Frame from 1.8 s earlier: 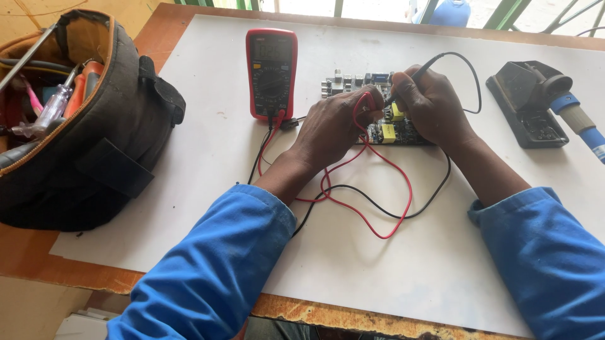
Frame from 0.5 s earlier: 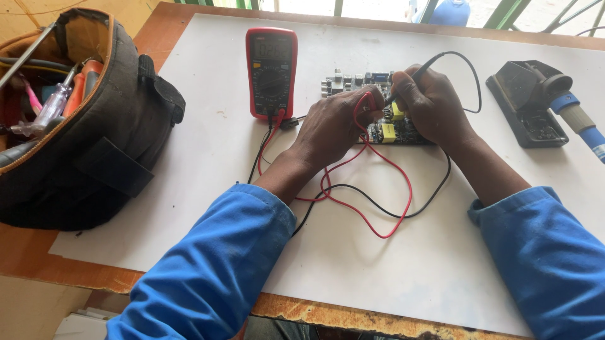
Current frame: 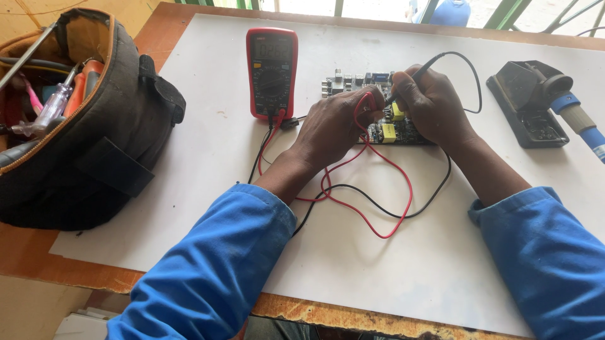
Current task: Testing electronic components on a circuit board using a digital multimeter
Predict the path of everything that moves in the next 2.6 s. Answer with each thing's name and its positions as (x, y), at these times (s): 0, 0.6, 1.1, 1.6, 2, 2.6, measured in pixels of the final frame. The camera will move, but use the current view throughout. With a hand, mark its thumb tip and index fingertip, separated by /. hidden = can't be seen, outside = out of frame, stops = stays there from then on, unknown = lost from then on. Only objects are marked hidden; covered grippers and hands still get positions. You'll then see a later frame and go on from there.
right hand: (397, 66)/(395, 96) (397, 66)/(394, 95) (399, 65)/(395, 93) (398, 65)/(394, 94) (397, 66)/(395, 97) (411, 63)/(406, 91)

